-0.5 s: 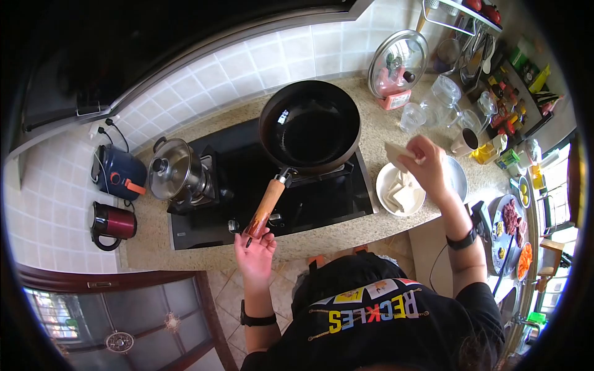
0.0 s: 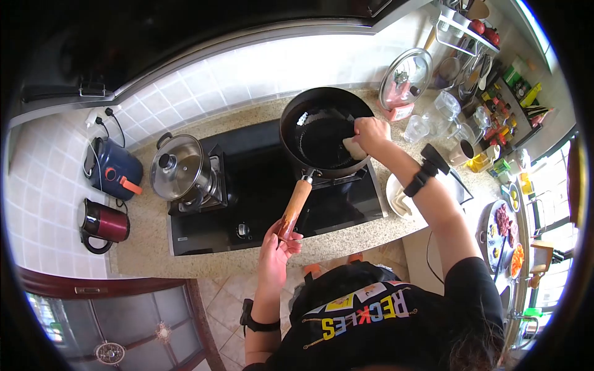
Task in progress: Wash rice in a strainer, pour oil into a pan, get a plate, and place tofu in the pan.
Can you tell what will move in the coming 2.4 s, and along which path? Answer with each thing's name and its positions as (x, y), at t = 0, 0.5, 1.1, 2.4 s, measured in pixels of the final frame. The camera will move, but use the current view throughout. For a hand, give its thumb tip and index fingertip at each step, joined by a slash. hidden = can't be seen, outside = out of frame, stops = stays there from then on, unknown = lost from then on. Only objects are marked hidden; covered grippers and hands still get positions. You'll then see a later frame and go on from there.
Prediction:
white tofu slice: (354, 147) (314, 147) stops
left hand: (272, 233)/(284, 219) (261, 252)/(278, 244) (324, 288)/(336, 282) (335, 280)/(337, 277)
right hand: (356, 137)/(359, 129) (444, 178)/(447, 173) (420, 213)/(427, 200) (410, 212)/(417, 195)

